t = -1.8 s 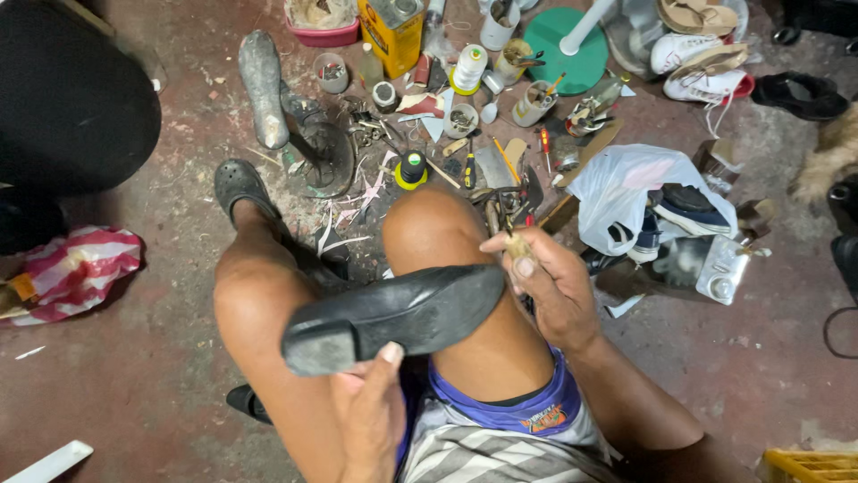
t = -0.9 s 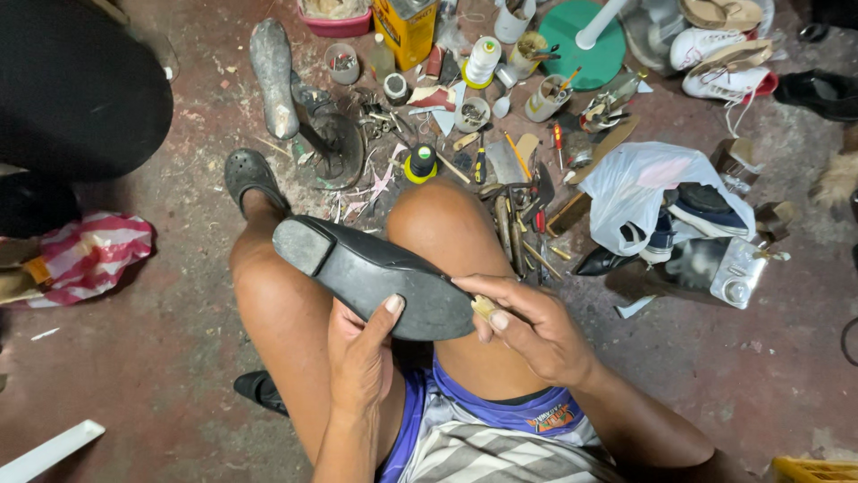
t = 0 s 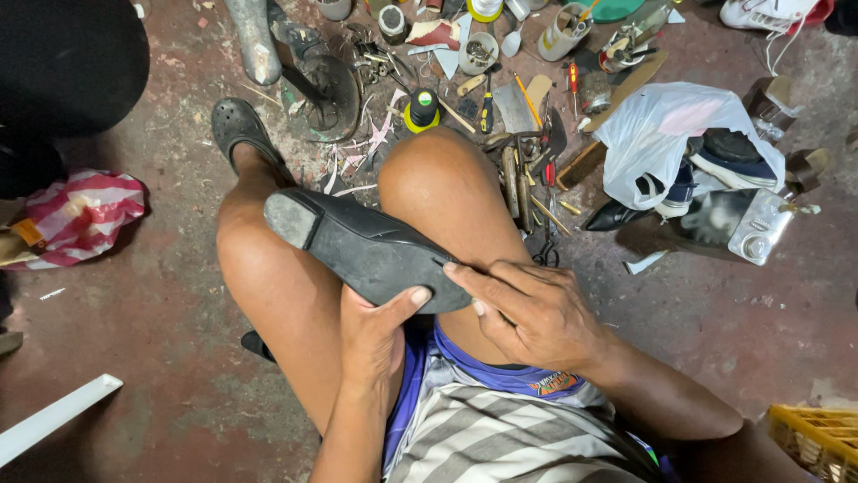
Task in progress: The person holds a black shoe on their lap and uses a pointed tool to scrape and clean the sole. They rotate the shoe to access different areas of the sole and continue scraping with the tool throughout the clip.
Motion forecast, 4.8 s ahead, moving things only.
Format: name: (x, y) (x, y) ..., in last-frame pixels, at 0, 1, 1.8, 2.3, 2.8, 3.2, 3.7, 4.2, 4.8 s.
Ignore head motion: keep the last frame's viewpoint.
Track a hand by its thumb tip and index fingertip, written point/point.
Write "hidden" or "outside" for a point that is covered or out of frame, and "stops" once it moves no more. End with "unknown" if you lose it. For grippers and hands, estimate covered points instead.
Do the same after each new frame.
black leather shoe: (365, 251) (361, 242) (362, 243) (368, 245) (368, 246) (366, 247) (370, 252) (368, 251) (307, 278)
awl with worn brown wooden handle: (483, 295) (513, 299) (516, 296) (522, 289) (522, 304) (520, 298) (508, 293) (538, 292) (586, 216)
left hand: (425, 291)/(398, 249) (412, 276)/(393, 244) (420, 277)/(395, 243) (421, 281)/(398, 248) (420, 279)/(394, 244) (423, 282)/(396, 249) (430, 289)/(403, 253) (421, 287)/(391, 251) (342, 284)/(325, 258)
right hand: (482, 302)/(452, 264) (500, 311)/(482, 276) (499, 306)/(482, 270) (497, 302)/(479, 265) (506, 315)/(488, 279) (504, 311)/(486, 274) (496, 305)/(476, 272) (515, 304)/(498, 269) (557, 230)/(545, 191)

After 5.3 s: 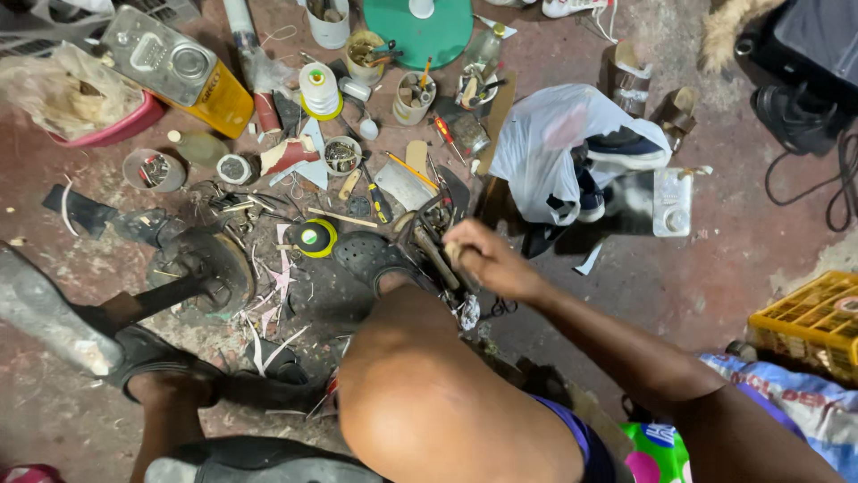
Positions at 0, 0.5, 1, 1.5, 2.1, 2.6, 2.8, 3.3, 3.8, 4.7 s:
awl with worn brown wooden handle: (456, 252) (423, 81) (422, 92) stops
slim wooden-handled hand tool: hidden hidden hidden hidden (488, 109) (491, 102) (492, 99) (496, 91) (477, 97) (487, 96)
left hand: (145, 375)/(152, 366) (131, 338)/(145, 333) (125, 332)/(140, 325) (127, 328)/(145, 320) (118, 337)/(138, 326) (117, 343)/(137, 330) (113, 345)/(134, 331) (109, 345)/(133, 330) (113, 353)/(138, 336) (124, 370)/(153, 351)
right hand: (453, 251)/(441, 243) (432, 76)/(435, 71) (431, 93)/(429, 75) (475, 110)/(490, 92) (495, 85)/(500, 89) (481, 117)/(485, 94) (485, 92)/(496, 85) (524, 73)/(528, 78) (496, 102)/(498, 88) (509, 109)/(518, 87)

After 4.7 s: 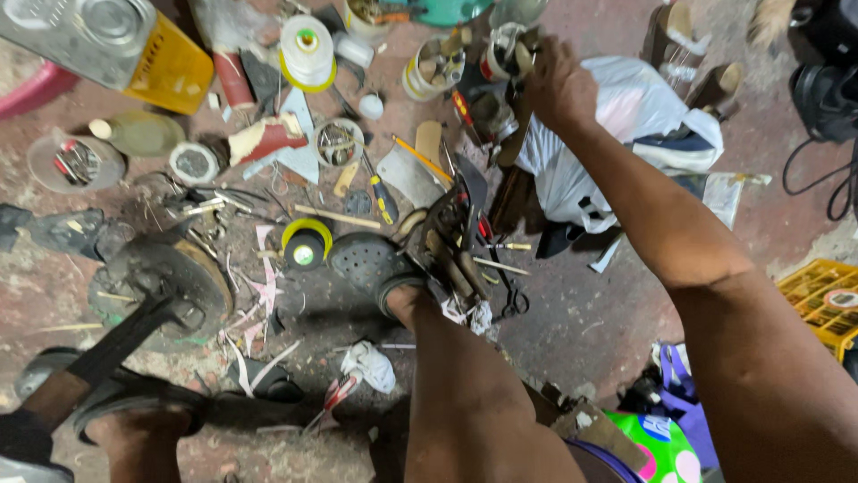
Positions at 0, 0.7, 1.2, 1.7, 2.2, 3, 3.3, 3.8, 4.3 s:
grooving tool with pale flat wooden handle: (345, 180) (345, 180) (345, 180) (346, 168) (360, 192) (410, 186) (575, 261) outside outside
left hand: (84, 412)/(114, 376) (88, 405)/(122, 367) (82, 402)/(121, 362) (86, 401)/(123, 360) (98, 387)/(123, 358) outside outside outside outside
right hand: (532, 66)/(544, 39) (458, 283)/(475, 250) (445, 276)/(462, 269) (323, 178)/(345, 192) (360, 170)/(354, 187) (429, 178)/(382, 185) (600, 253)/(553, 251) outside outside

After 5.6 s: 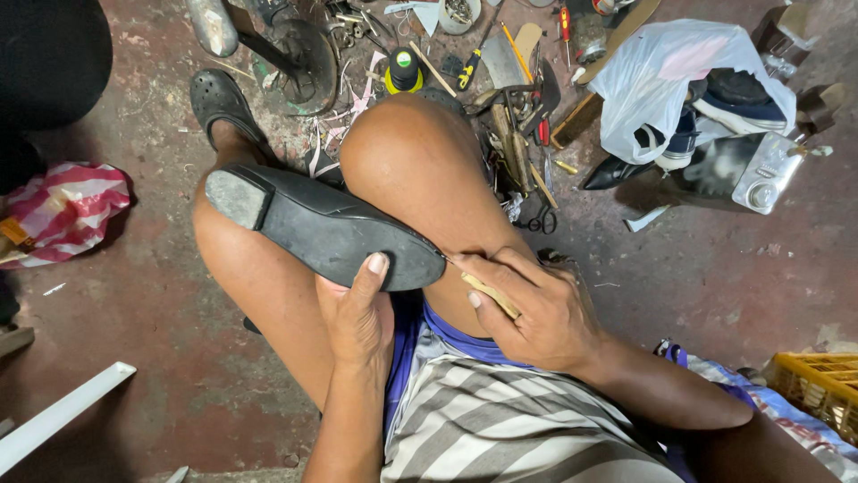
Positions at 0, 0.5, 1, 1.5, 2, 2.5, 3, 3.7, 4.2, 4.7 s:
grooving tool with pale flat wooden handle: (488, 291) (486, 295) (480, 294) (475, 290) (472, 288) (466, 282) stops
left hand: (380, 260)/(359, 226) (380, 259)/(353, 223) (382, 260)/(356, 227) (383, 261)/(360, 231) (385, 260)/(359, 229) (385, 261)/(358, 230) (388, 263)/(362, 232) (391, 267)/(367, 238) stops
right hand: (478, 293)/(461, 255) (476, 297)/(457, 260) (469, 292)/(454, 258) (466, 288)/(451, 256) (467, 287)/(447, 253) (457, 280)/(441, 248) (455, 280)/(439, 248) (454, 281)/(433, 245) stops

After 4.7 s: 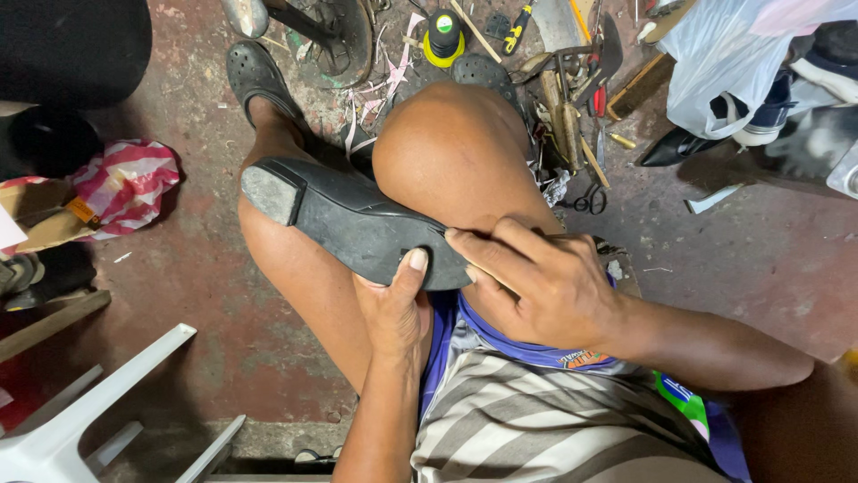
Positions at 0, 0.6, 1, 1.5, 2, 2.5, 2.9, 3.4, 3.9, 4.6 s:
black leather shoe: (355, 224) (368, 228) (365, 228) (363, 228) (363, 230) (378, 239) (371, 235) (368, 235) (370, 235) (374, 239)
left hand: (420, 258)/(398, 224) (434, 268)/(409, 228) (434, 267)/(409, 231) (435, 269)/(407, 232) (437, 269)/(413, 233) (441, 280)/(425, 243) (441, 279)/(424, 245) (442, 282)/(426, 243) (444, 280)/(427, 243) (449, 286)/(429, 243)
right hand: (477, 274)/(456, 235) (492, 280)/(473, 250) (486, 280)/(467, 245) (480, 276)/(458, 246) (478, 272)/(453, 241) (490, 275)/(462, 243) (483, 280)/(455, 251) (482, 280)/(450, 250) (477, 277)/(441, 247) (479, 281)/(441, 251)

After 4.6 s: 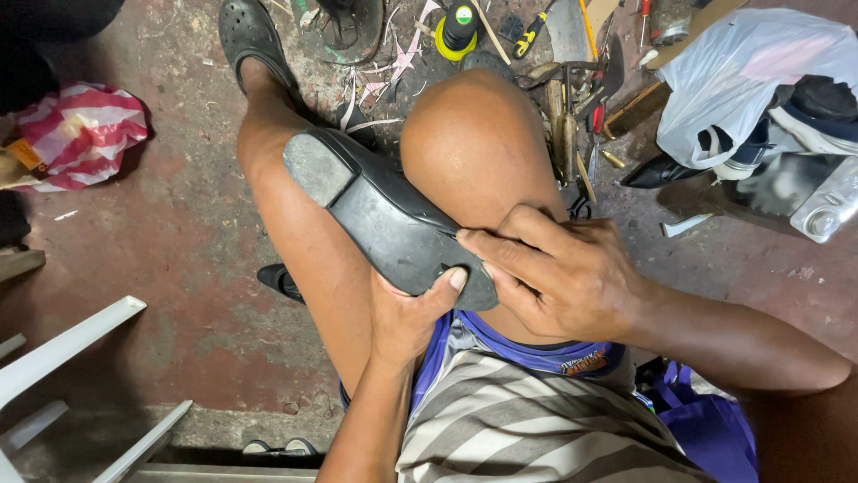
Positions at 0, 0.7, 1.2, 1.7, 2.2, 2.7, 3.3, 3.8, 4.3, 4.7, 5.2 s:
grooving tool with pale flat wooden handle: (503, 270) (590, 230) (506, 273) (499, 274) (492, 271) (484, 271) (471, 270) (505, 278) (521, 262) (487, 279) (480, 276)
left hand: (461, 274)/(441, 230) (457, 291)/(440, 238) (453, 280)/(440, 235) (455, 282)/(442, 236) (458, 282)/(445, 239) (458, 282)/(443, 236) (461, 284)/(449, 248) (467, 288)/(452, 244) stops
right hand: (497, 271)/(466, 236) (571, 226)/(561, 179) (496, 276)/(471, 244) (491, 277)/(467, 242) (485, 275)/(461, 241) (481, 274)/(455, 239) (468, 270)/(439, 234) (488, 271)/(468, 239) (504, 257)/(490, 216) (480, 281)/(458, 247) (476, 276)/(449, 242)

